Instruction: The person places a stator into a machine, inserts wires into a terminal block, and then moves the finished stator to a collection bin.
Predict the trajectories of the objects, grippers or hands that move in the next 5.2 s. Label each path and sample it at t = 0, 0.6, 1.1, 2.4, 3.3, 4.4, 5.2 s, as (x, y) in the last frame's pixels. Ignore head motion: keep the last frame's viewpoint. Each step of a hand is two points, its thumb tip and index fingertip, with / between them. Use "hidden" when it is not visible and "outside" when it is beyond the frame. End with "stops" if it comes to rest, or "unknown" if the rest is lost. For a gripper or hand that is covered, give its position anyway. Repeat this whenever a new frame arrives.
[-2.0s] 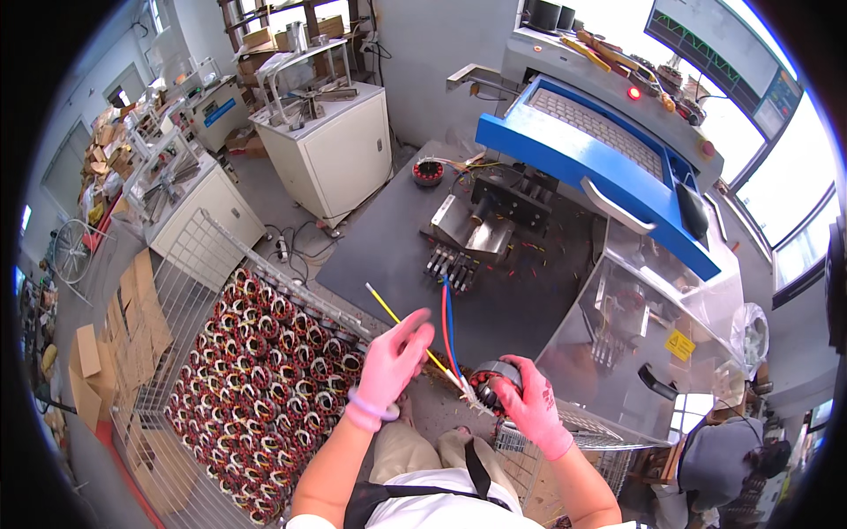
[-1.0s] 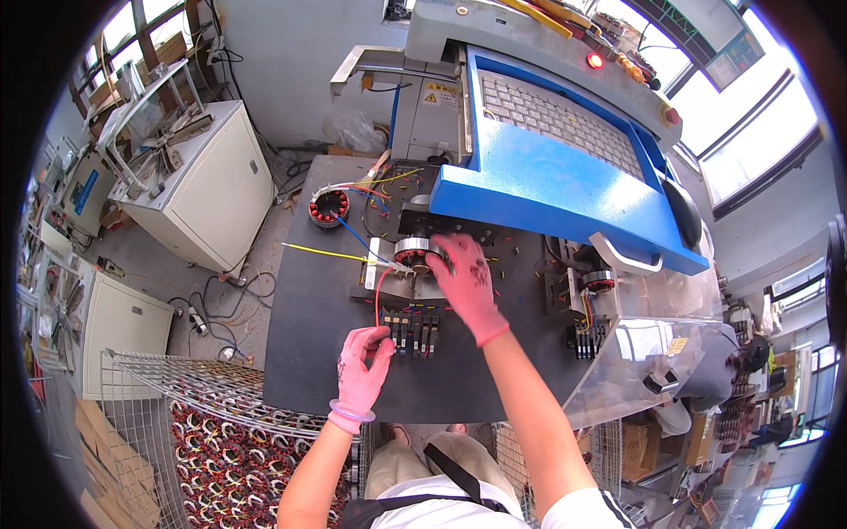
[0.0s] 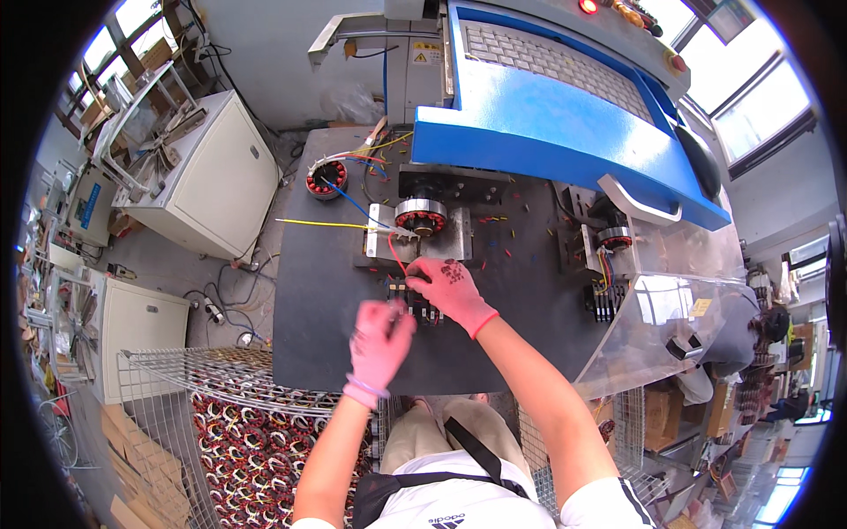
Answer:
red-wound stator with lead wires: (614, 238) (614, 238) (614, 238) (614, 238) (614, 238) (614, 238) (575, 477)
clear sliding safety cover: (666, 328) (666, 328) (666, 328) (666, 328) (524, 302) (414, 320) (414, 320)
left hand: (403, 318)/(398, 301) (416, 349)/(408, 319) (407, 336)/(394, 312) (404, 345)/(385, 313) (481, 434)/(465, 420) (590, 342)/(587, 316) (537, 472)/(561, 435)
right hand: (409, 280)/(414, 274) (408, 274)/(412, 276) (402, 283)/(409, 275) (404, 288)/(406, 277) (614, 376)/(604, 377) (619, 265)/(599, 264) (571, 408)/(549, 401)

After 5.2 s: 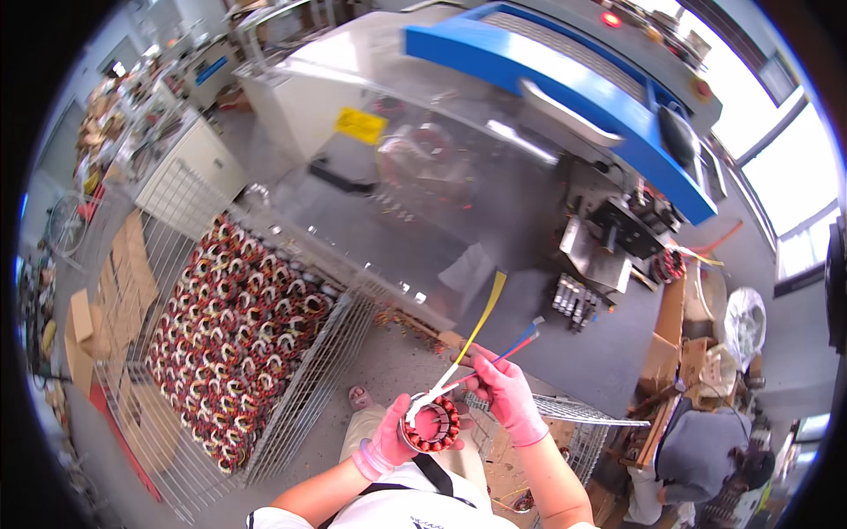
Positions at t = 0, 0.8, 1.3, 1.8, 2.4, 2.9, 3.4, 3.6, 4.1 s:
red-wound stator with lead wires: (430, 423) (189, 436) (204, 376) (241, 300) (236, 299) hidden hidden hidden hidden
left hand: (400, 391)/(455, 391) (211, 428)/(225, 413) (218, 385)/(229, 370) (286, 406)/(295, 399) (282, 397)/(297, 389) (295, 418)/(308, 411) (477, 448)/(493, 425) (496, 441)/(507, 422) (495, 440)/(505, 420)
right hand: (476, 359)/(463, 348) (213, 441)/(222, 433) (239, 398)/(234, 387) (261, 308)/(257, 306) (258, 310)/(249, 306) (407, 381)/(411, 372) (466, 514)/(463, 512) (459, 496)/(453, 492) (465, 491)/(459, 490)

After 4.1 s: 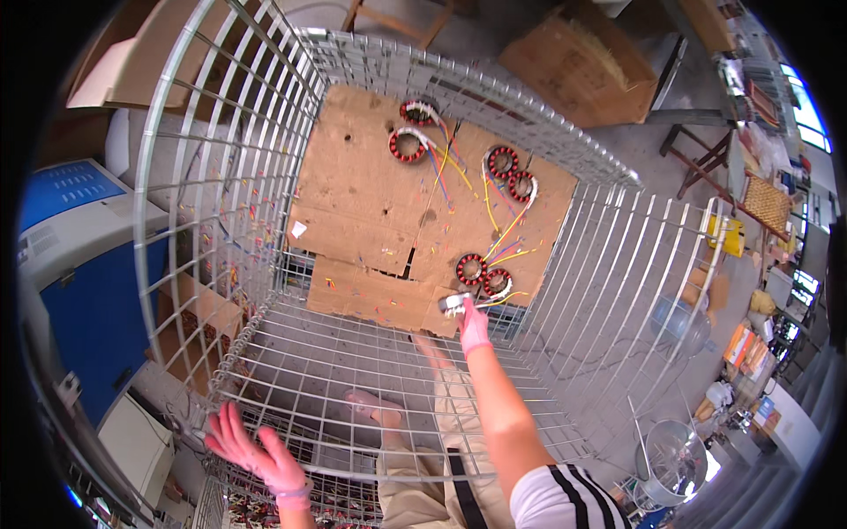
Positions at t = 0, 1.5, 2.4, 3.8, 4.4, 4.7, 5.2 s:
red-wound stator with lead wires: (455, 305) outside hidden hidden hidden hidden hidden
left hand: (265, 427)/(228, 405) outside unknown
right hand: (468, 295)/(467, 301) outside unknown

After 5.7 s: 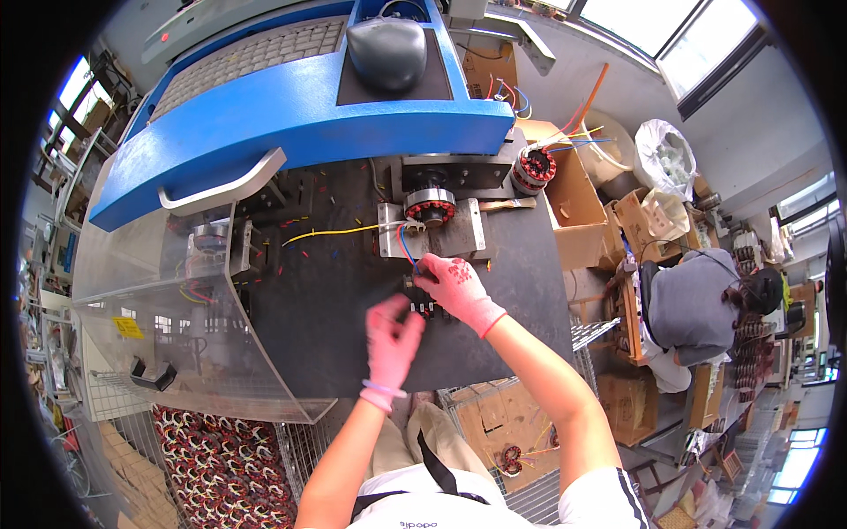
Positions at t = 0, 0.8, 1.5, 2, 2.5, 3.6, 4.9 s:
clear sliding safety cover: (179, 324) (179, 324) (179, 324) (172, 312) (386, 300) (511, 307) (511, 307)
left hand: (417, 318)/(395, 293) (427, 350)/(415, 315) (424, 352)/(415, 318) (403, 425)/(402, 395) (287, 428)/(277, 413) (245, 345)/(236, 326) (249, 514)/(244, 504)
right hand: (417, 279)/(422, 271) (420, 279)/(426, 273) (411, 278)/(417, 270) (285, 419)/(284, 401) (541, 360)/(522, 373) (216, 273)/(215, 261) (209, 497)/(205, 489)

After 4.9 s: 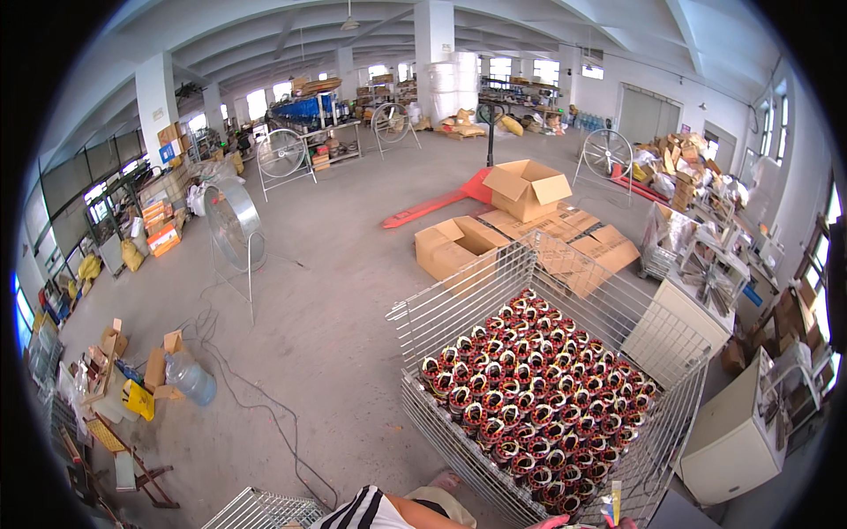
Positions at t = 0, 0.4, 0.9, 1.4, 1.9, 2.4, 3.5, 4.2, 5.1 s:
red-wound stator with lead wires: hidden (536, 457) (540, 457) (596, 446) (591, 448) (586, 456) hidden hidden hidden
left hand: (563, 519)/outside (521, 444)/(540, 456) (496, 436)/(497, 452) (449, 469)/(448, 471) (440, 481)/(439, 488) (472, 468)/(470, 476) outside outside outside
right hand: outside/(617, 526) (534, 454)/(531, 462) (521, 467)/(527, 472) (582, 457)/(589, 454) (576, 454)/(582, 454) (575, 466)/(584, 461) outside outside outside

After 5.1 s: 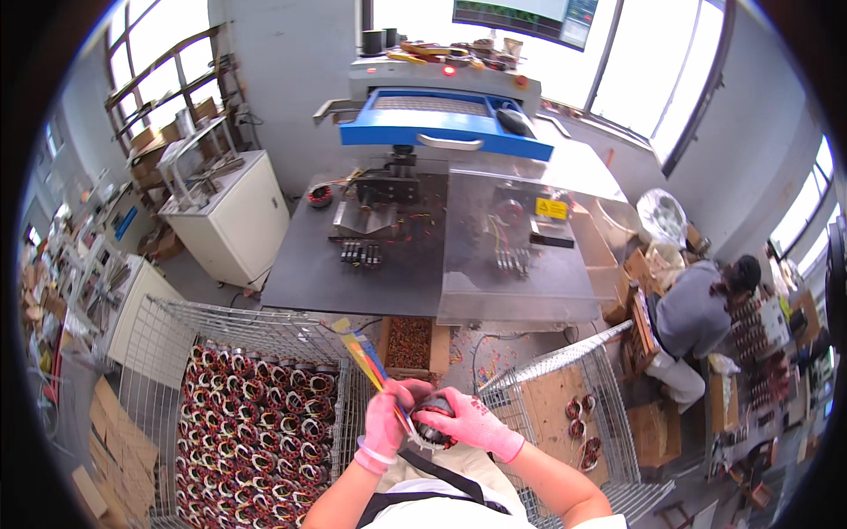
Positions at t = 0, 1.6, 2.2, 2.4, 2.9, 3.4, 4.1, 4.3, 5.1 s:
red-wound stator with lead wires: (431, 421) (368, 202) stops
left hand: (387, 381)/(409, 399) (348, 248)/(349, 243) (367, 289)/(365, 267) (367, 296)/(366, 273) (301, 188)/(324, 191) (357, 274)/(351, 256) (361, 284)/(360, 270) (301, 223)/(316, 227) (359, 291)/(353, 269)
right hand: (425, 414)/(437, 400) (373, 207)/(380, 194) (365, 236)/(368, 237) (365, 240)/(371, 239) (358, 221)/(358, 235) (359, 235)/(365, 239) (360, 246)/(364, 244) (364, 237)/(366, 241) (360, 244)/(364, 243)

